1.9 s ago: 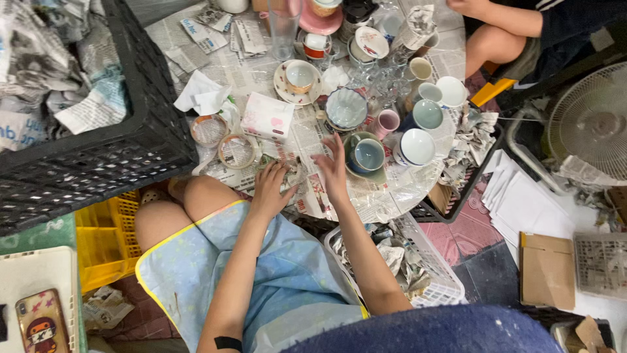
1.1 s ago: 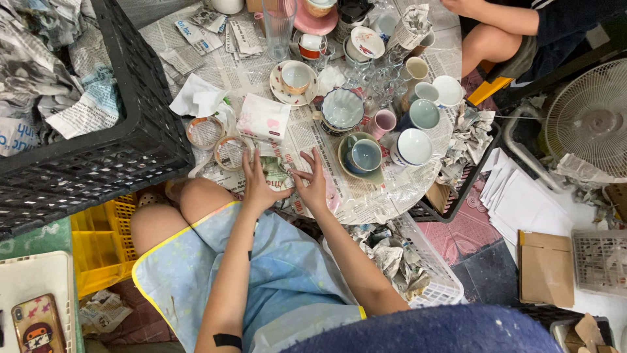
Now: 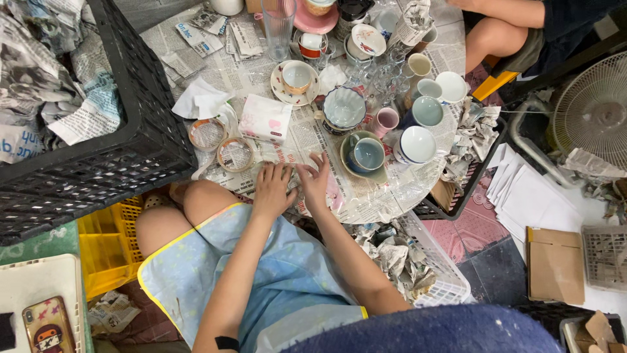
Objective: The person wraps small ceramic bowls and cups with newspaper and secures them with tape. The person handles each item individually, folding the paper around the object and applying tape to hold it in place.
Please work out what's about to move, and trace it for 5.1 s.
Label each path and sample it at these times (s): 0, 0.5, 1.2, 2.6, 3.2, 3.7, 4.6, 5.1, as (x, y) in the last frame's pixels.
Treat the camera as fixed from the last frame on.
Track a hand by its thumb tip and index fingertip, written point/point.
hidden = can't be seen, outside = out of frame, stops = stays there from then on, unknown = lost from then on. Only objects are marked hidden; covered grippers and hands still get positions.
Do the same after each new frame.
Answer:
newspaper-wrapped small bowl: (290, 180) (288, 179) (288, 180) (284, 184) (287, 179) (281, 170) (282, 189) (285, 176)
left hand: (295, 189)/(289, 164) (292, 187)/(286, 169) (291, 186)/(289, 171) (287, 197)/(284, 172) (296, 202)/(277, 155) (287, 185)/(272, 156) (254, 175)/(277, 172) (254, 175)/(256, 166)
right hand: (299, 168)/(323, 153) (312, 171)/(321, 156) (294, 167)/(292, 168) (287, 218)/(297, 180) (299, 189)/(299, 170) (287, 175)/(293, 156) (295, 183)/(296, 161) (306, 169)/(305, 168)

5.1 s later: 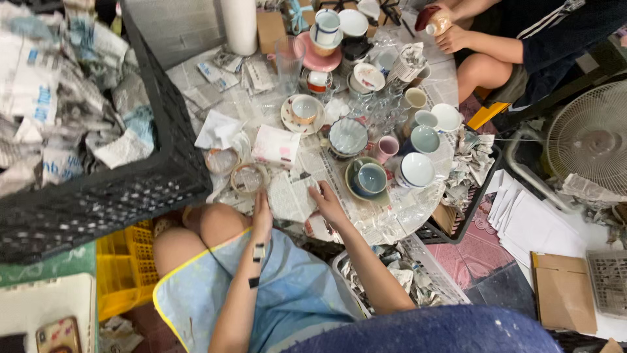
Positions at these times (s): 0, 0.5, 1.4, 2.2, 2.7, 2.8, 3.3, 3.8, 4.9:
newspaper-wrapped small bowl: (291, 195) (349, 126) (400, 37) (391, 49) (388, 36) stops
newspaper piece with blue headline: (218, 75) (218, 75) (218, 75) (218, 75) (218, 75) (218, 75) (218, 75) (218, 75) (269, 184)
left hand: (262, 194)/(264, 186) (315, 173)/(316, 168) (320, 143)/(318, 132) (316, 141)/(310, 131) (279, 121)/(283, 122) (276, 138)/(278, 137) (241, 165)/(239, 158) (239, 149)/(237, 142) (263, 189)/(258, 178)
right hand: (311, 189)/(310, 187) (375, 132)/(377, 124) (401, 36)/(420, 41) (386, 52)/(406, 44) (338, 38)/(355, 15) (308, 71)/(311, 54) (265, 146)/(263, 133) (229, 96)/(226, 89) (291, 203)/(293, 177)

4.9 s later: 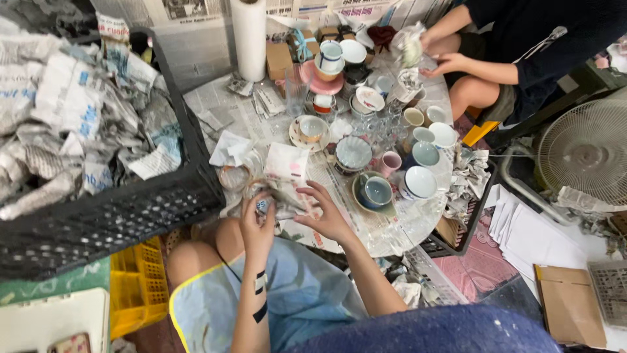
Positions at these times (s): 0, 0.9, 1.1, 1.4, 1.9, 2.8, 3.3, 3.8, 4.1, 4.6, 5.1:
newspaper piece with blue headline: (280, 199) (284, 204) (284, 202) (278, 223) (277, 218) (295, 205) (287, 202) (286, 198) (283, 197) (285, 198) (316, 222)
crumpled newspaper sheet: hidden hidden hidden hidden hidden hidden hidden (50, 139) (71, 141) (76, 95) (265, 197)
left hand: (272, 205)/(267, 195) (256, 212)/(254, 208) (253, 215)/(245, 212) (267, 216)/(272, 211) (269, 222)/(263, 207) (316, 224)/(314, 210) (316, 232)/(316, 220) (121, 163)/(52, 145) (61, 155)/(39, 125) (33, 63)/(19, 83) (337, 184)/(321, 177)
right hand: (300, 218)/(301, 193) (308, 197)/(310, 189) (319, 192)/(325, 180) (305, 215)/(302, 209) (297, 224)/(298, 221) (348, 205)/(352, 197) (313, 207)/(311, 204) (295, 207)/(302, 190) (295, 203)/(301, 188) (298, 204)/(302, 190) (324, 200)/(322, 192)

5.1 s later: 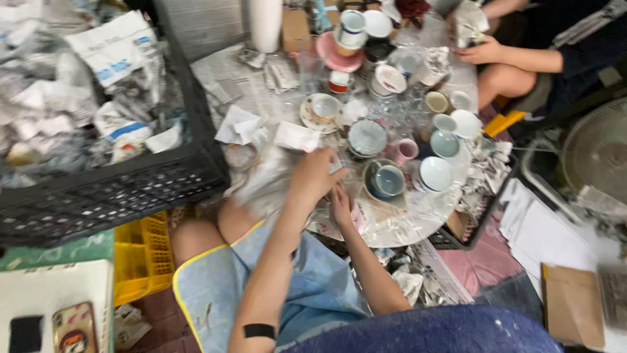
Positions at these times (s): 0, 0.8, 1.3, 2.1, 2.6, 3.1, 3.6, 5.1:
crumpled newspaper sheet: (269, 181) (302, 185) (308, 187) (311, 182) (314, 183) (308, 177) stops
blue ceramic cup: (388, 180) (388, 180) (388, 180) (388, 180) (388, 180) (388, 180) (380, 176) (318, 190)
white tissue: (238, 126) (238, 126) (238, 126) (238, 126) (238, 126) (238, 126) (238, 126) (251, 130)
left hand: (346, 172)/(330, 163) (318, 213)/(301, 183) (322, 203)/(290, 178) (317, 212)/(301, 171) (318, 214)/(309, 176) (327, 222)/(327, 192) (328, 223)/(327, 191) (249, 141)/(243, 139)
right hand: (331, 186)/(329, 177) (331, 193)/(339, 179) (327, 204)/(336, 182) (312, 187)/(324, 171) (322, 190)/(324, 172) (346, 195)/(350, 182) (366, 182)/(392, 161) (327, 197)/(341, 180)

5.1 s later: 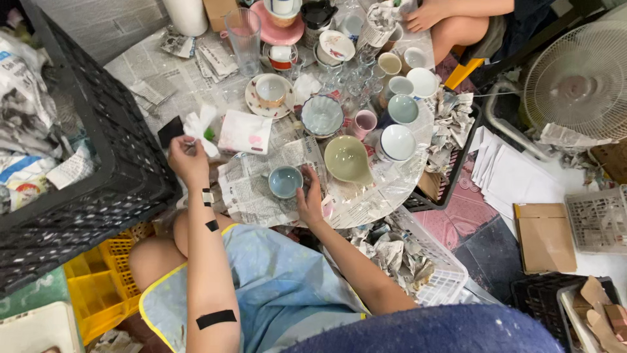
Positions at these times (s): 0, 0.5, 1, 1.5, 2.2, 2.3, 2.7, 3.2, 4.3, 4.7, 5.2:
white tissue: (200, 129) (304, 178) (291, 197) (295, 190) (280, 179) (292, 183) (302, 181) (312, 167) (316, 185) stops
left hand: (200, 143)/(192, 141) (292, 186)/(289, 180) (279, 191)/(266, 166) (292, 196)/(272, 166) (296, 196)/(279, 172) (294, 197)/(278, 171) (291, 198)/(277, 171) (276, 178)/(266, 170) (299, 190)/(272, 169) (292, 195)/(264, 167) (280, 190)/(290, 164)
right hand: (297, 187)/(309, 167) (304, 189)/(307, 173) (289, 203)/(290, 186) (286, 201)/(288, 190) (288, 190)/(280, 174) (288, 193)/(284, 177) (282, 194)/(286, 171) (324, 163)/(323, 159) (310, 174)/(304, 167) (316, 172)/(308, 170) (318, 172)/(310, 172)

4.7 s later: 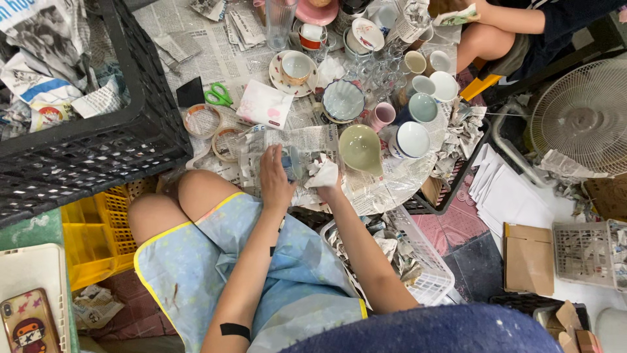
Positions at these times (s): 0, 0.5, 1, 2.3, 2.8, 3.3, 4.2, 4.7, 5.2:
crumpled newspaper sheet: (289, 152) (289, 152) (289, 152) (223, 141) (285, 152) (283, 165) (309, 171) stops
blue ceramic cup: (289, 164) (294, 156) (299, 168) (278, 156) (295, 167) (297, 172) (301, 169) (302, 169) (299, 177)
white tissue: (322, 174) (321, 171) (331, 146) (200, 123) stops
left hand: (299, 178)/(277, 144) (287, 172)/(301, 146) (304, 180)/(298, 154) (269, 160)/(247, 156) (276, 164)/(262, 161) (288, 171)/(283, 164) (293, 185)/(295, 169) (304, 187)/(300, 172) (304, 187)/(301, 172)
right hand: (323, 160)/(316, 157) (325, 161)/(318, 159) (336, 143)/(340, 133) (275, 152)/(277, 142) (293, 179)/(299, 159) (292, 181)/(298, 160) (318, 172)/(323, 156) (319, 171)/(326, 160) (315, 169)/(316, 162)

